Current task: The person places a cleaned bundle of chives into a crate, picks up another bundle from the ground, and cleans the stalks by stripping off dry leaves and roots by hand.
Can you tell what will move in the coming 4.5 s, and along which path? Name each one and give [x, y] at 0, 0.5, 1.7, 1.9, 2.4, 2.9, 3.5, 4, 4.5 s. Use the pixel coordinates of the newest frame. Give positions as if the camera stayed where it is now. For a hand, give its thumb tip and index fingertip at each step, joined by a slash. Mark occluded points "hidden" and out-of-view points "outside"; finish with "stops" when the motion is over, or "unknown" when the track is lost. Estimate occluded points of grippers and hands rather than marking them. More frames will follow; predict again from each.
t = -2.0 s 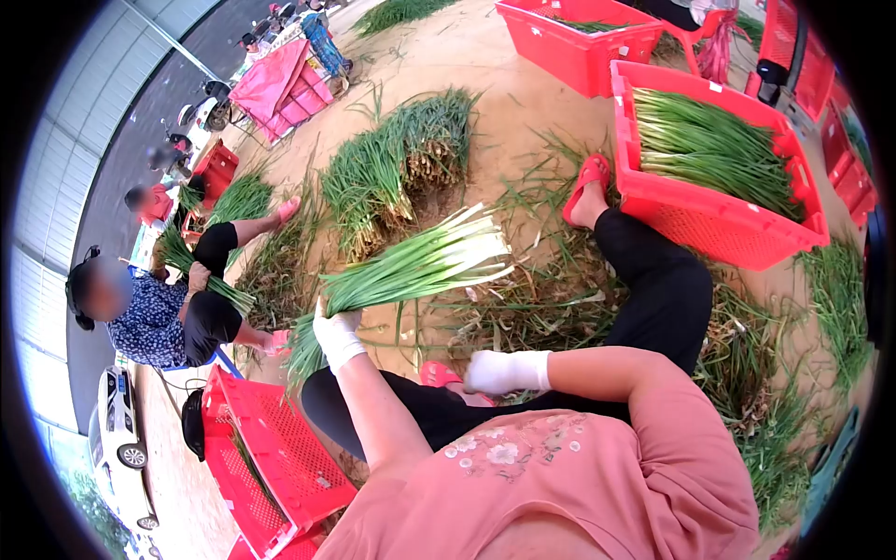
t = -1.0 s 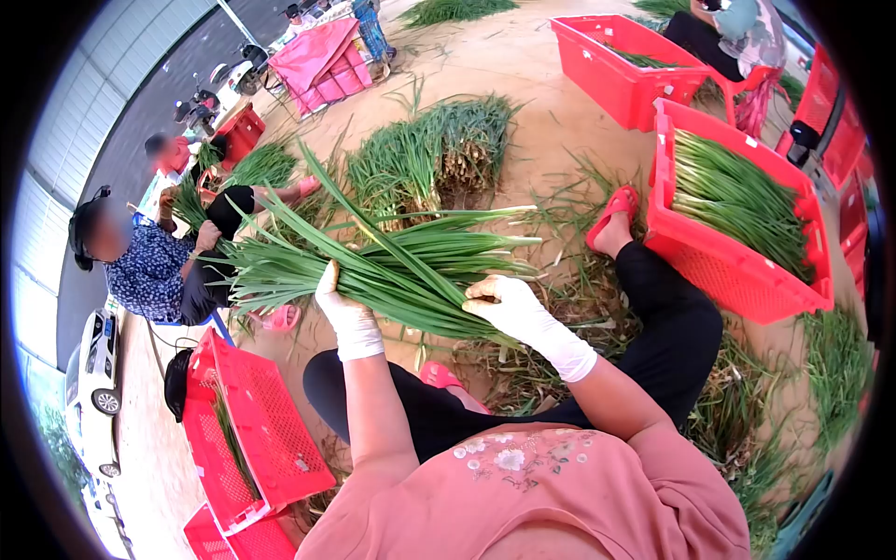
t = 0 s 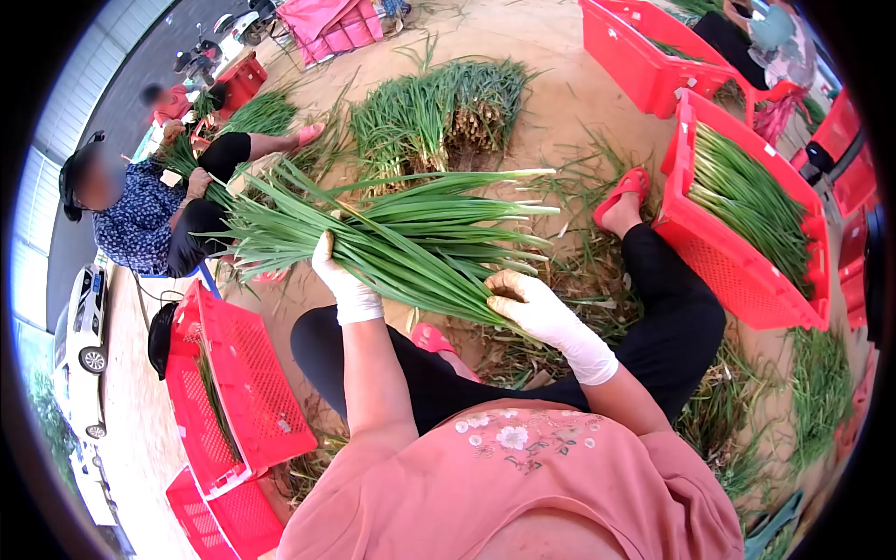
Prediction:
bundle of green chives: [384, 238] [376, 251] [377, 252] [367, 248] [361, 239] [398, 158] [374, 231] [322, 217] [515, 193]
left hand: [323, 232]/[336, 216] [317, 238]/[326, 224] [316, 241]/[326, 226] [300, 247]/[313, 232] [289, 238]/[299, 224] [365, 130]/[376, 115] [325, 215]/[336, 202] [253, 202]/[265, 187] [552, 130]/[537, 126]
right hand: [489, 306]/[488, 289] [501, 324]/[487, 314] [514, 279]/[515, 279] [566, 259]/[564, 262] [513, 274]/[529, 227] [507, 253]/[504, 250] [505, 281]/[508, 275] [574, 271]/[603, 237] [515, 208]/[499, 192]

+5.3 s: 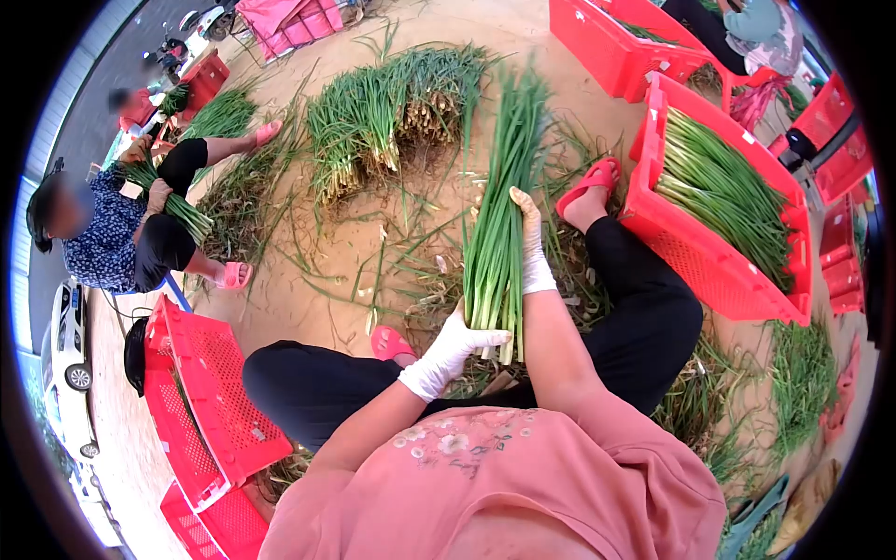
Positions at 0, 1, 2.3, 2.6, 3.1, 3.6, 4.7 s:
bundle of green chives: [501, 224] [464, 248] stops
left hand: [505, 337]/[492, 296] [456, 307]/[473, 304] [448, 309]/[471, 303] [446, 309]/[465, 299] [450, 311]/[469, 302] stops
right hand: [516, 188]/[490, 188] [489, 282]/[492, 279] [487, 304]/[491, 295] [475, 317]/[478, 311] [479, 302]/[474, 307] [473, 312]/[476, 299] [472, 298]/[474, 302]

